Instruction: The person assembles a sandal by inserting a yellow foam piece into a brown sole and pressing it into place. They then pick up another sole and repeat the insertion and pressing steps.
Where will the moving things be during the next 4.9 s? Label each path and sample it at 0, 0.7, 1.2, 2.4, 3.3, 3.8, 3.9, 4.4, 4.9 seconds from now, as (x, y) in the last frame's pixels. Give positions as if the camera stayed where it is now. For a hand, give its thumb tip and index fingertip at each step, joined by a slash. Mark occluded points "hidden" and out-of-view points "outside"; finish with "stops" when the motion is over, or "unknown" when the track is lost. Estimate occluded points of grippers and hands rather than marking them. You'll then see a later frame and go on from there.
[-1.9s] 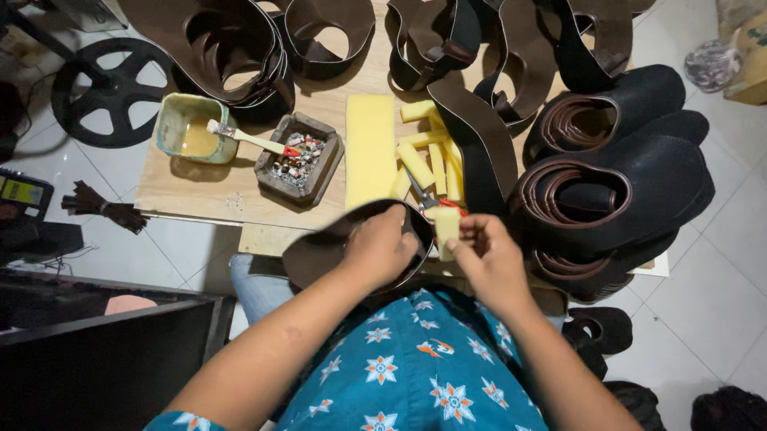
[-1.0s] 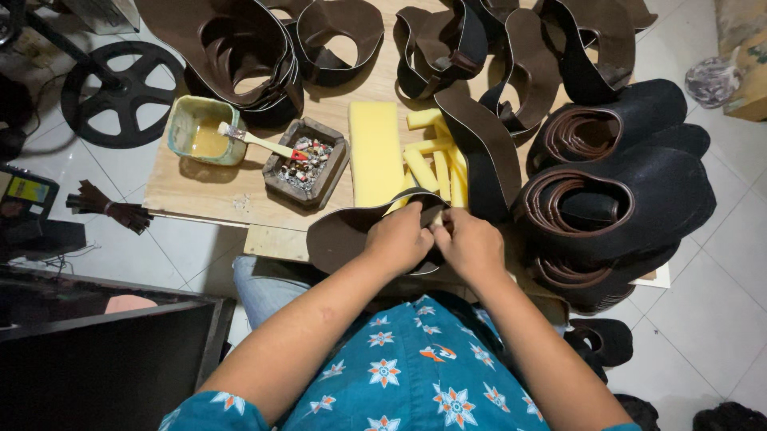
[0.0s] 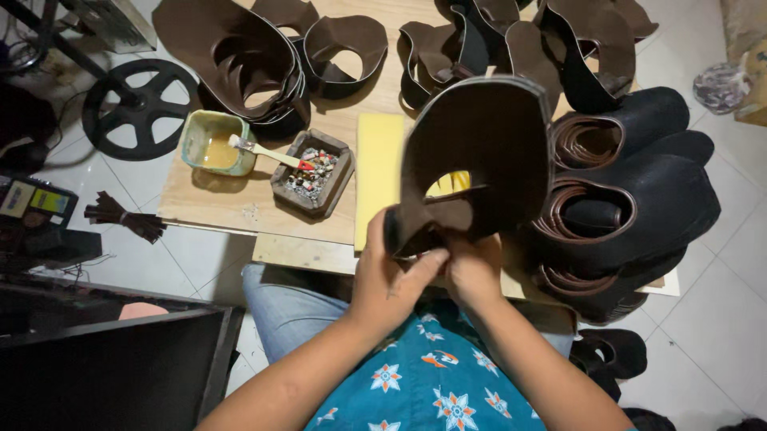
brown and black leather shoe piece: (476, 162) (419, 170) (464, 193) (454, 171) (467, 218) (453, 196) (457, 194) (467, 227) (440, 194)
left hand: (436, 258)/(402, 211) (393, 257)/(381, 223) (395, 249)/(386, 228) (395, 231)/(387, 234) (393, 233)/(400, 221) (388, 226)/(383, 208) (393, 228)/(389, 214) (404, 248)/(404, 236) (392, 244)/(389, 230)
right hand: (445, 228)/(441, 216) (409, 274)/(423, 278) (405, 246)/(407, 237) (417, 227)/(418, 211) (407, 270)/(411, 265) (418, 260)/(423, 233) (415, 256)/(420, 230) (419, 251)/(415, 238) (433, 287)/(429, 269)

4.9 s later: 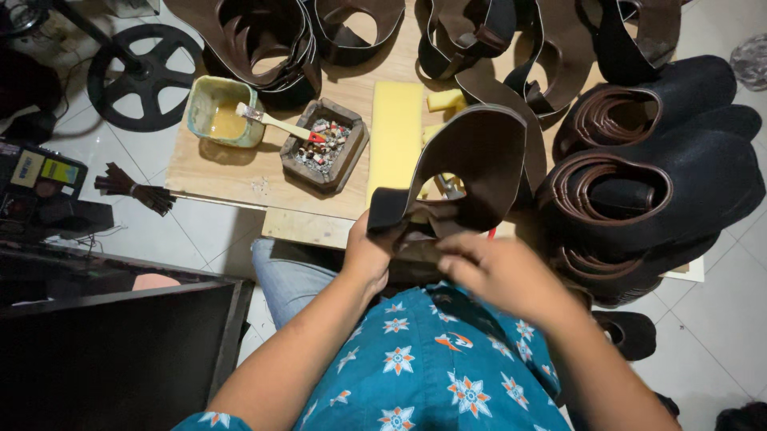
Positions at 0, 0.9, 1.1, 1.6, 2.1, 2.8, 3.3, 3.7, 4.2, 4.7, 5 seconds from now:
brown and black leather shoe piece: (458, 170) (482, 171) (481, 168) (481, 174) (485, 180) (485, 194) (480, 213) (461, 184) (409, 232) (361, 259) (359, 248)
left hand: (406, 222)/(403, 207) (405, 223)/(410, 222) (404, 222)/(409, 220) (410, 222)/(412, 221) (407, 223)/(409, 219) (397, 229)/(405, 220) (393, 239)/(409, 224) (386, 222)/(411, 224) (411, 224)/(418, 221) (420, 249)/(423, 228) (428, 239)/(426, 219)
right hand: (449, 268)/(445, 248) (426, 229)/(426, 228) (429, 222)/(426, 222) (427, 225)/(430, 225) (428, 221)/(432, 201) (420, 230)/(414, 207) (416, 237)/(409, 211) (427, 263)/(407, 232) (443, 240)/(437, 223) (423, 242)/(437, 222) (423, 244)/(428, 226)

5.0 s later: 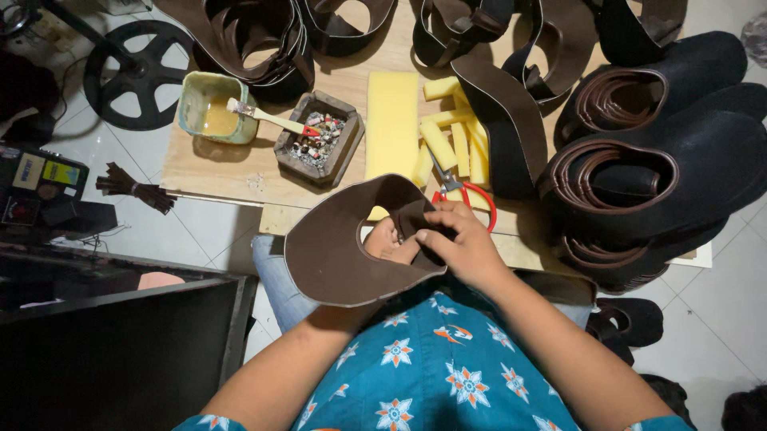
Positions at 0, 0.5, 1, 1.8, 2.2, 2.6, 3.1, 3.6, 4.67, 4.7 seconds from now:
brown and black leather shoe piece: (357, 243) (394, 262) (381, 262) (379, 234) (350, 224) (371, 235) (389, 251) (377, 257) (396, 311) (392, 312)
left hand: (427, 231)/(425, 211) (431, 244)/(433, 221) (429, 252)/(435, 231) (424, 239)/(432, 229) (421, 243)/(433, 236) (427, 251)/(438, 234) (431, 263)/(441, 239) (434, 260)/(433, 226) (424, 249)/(419, 221) (425, 252)/(422, 223)
right hand: (421, 237)/(426, 219) (425, 233)/(429, 226) (425, 235)/(440, 229) (435, 234)/(437, 221) (448, 236)/(433, 219) (447, 243)/(437, 226) (441, 253)/(438, 236) (445, 246)/(443, 238) (421, 255)/(417, 238) (419, 257)/(415, 241)

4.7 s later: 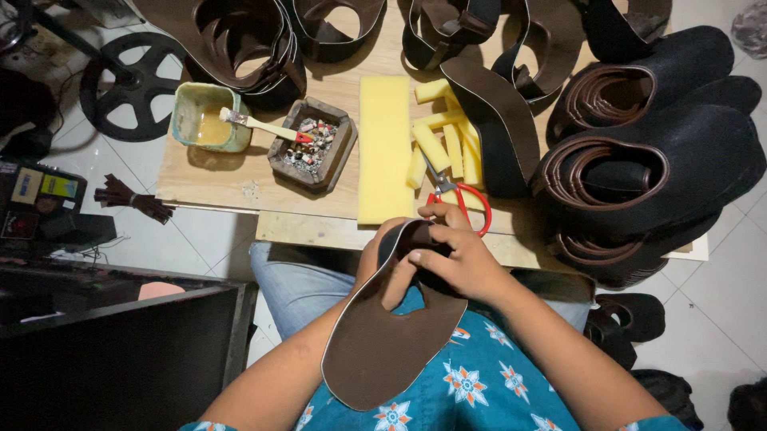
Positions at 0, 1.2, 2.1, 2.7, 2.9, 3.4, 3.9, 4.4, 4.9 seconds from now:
brown and black leather shoe piece: (389, 315) (374, 293) (377, 306) (414, 240) (379, 275) (379, 276) (373, 283) (376, 291) (383, 291)
left hand: (420, 254)/(416, 225) (418, 266)/(406, 229) (406, 233)/(414, 221) (418, 240)/(420, 240) (412, 265)/(414, 241) (413, 256)/(414, 226) (433, 300)/(399, 219) (439, 302)/(402, 211) (442, 291)/(417, 213)
right hand: (414, 259)/(411, 244) (425, 251)/(437, 241) (419, 254)/(427, 247) (427, 242)/(424, 238) (424, 247)/(428, 238) (427, 243)/(441, 228) (418, 252)/(438, 227) (415, 258)/(428, 252) (418, 247)/(426, 241)

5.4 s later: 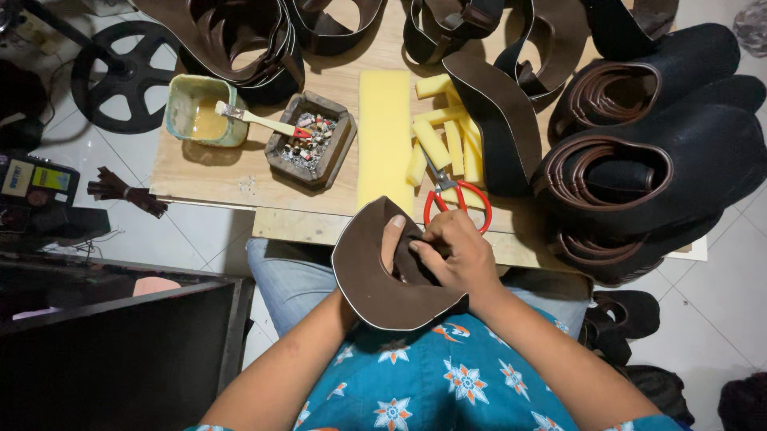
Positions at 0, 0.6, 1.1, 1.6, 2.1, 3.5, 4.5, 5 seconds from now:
brown and black leather shoe piece: (389, 273) (385, 294) (396, 287) (418, 292) (390, 298) (377, 208) (388, 220) (386, 233)
left hand: (416, 246)/(403, 215) (412, 259)/(410, 227) (407, 235)/(405, 233) (413, 240)/(411, 231) (407, 235)/(414, 238) (442, 216)/(446, 217) (455, 219)/(448, 223) (454, 219)/(448, 224)
right hand: (417, 246)/(431, 237) (415, 252)/(433, 249) (418, 255)/(429, 245) (424, 250)/(432, 241) (427, 247)/(445, 228) (446, 247)/(456, 218) (464, 219)/(467, 211) (462, 216)/(471, 208)

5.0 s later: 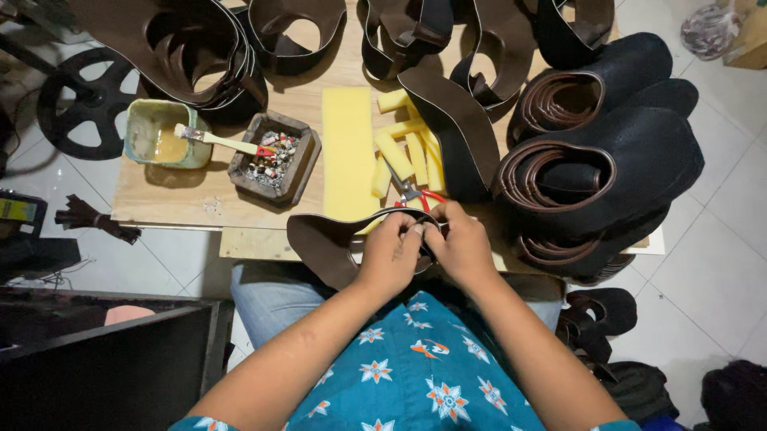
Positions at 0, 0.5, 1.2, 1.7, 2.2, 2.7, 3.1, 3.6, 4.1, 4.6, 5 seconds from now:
brown and black leather shoe piece: (354, 245) (358, 255) (405, 281) (359, 266) (348, 275) (372, 262) (387, 288) (379, 283) stops
left hand: (419, 228)/(414, 232) (424, 246)/(430, 224) (404, 227)/(409, 196) (373, 208)/(371, 205) (372, 213)/(367, 210) (369, 183)/(360, 193) (371, 231)/(374, 222) (378, 230)/(367, 223) (374, 223)/(370, 218) (377, 225)/(379, 215) (386, 234)/(381, 224)
right hand: (427, 224)/(436, 215) (440, 222)/(428, 216) (421, 226)/(410, 208) (407, 208)/(395, 195) (385, 218)/(387, 207) (388, 187)/(393, 174) (395, 237)/(387, 223) (393, 224)/(396, 216) (407, 237)/(413, 209) (409, 238)/(405, 219) (410, 237)/(407, 220)

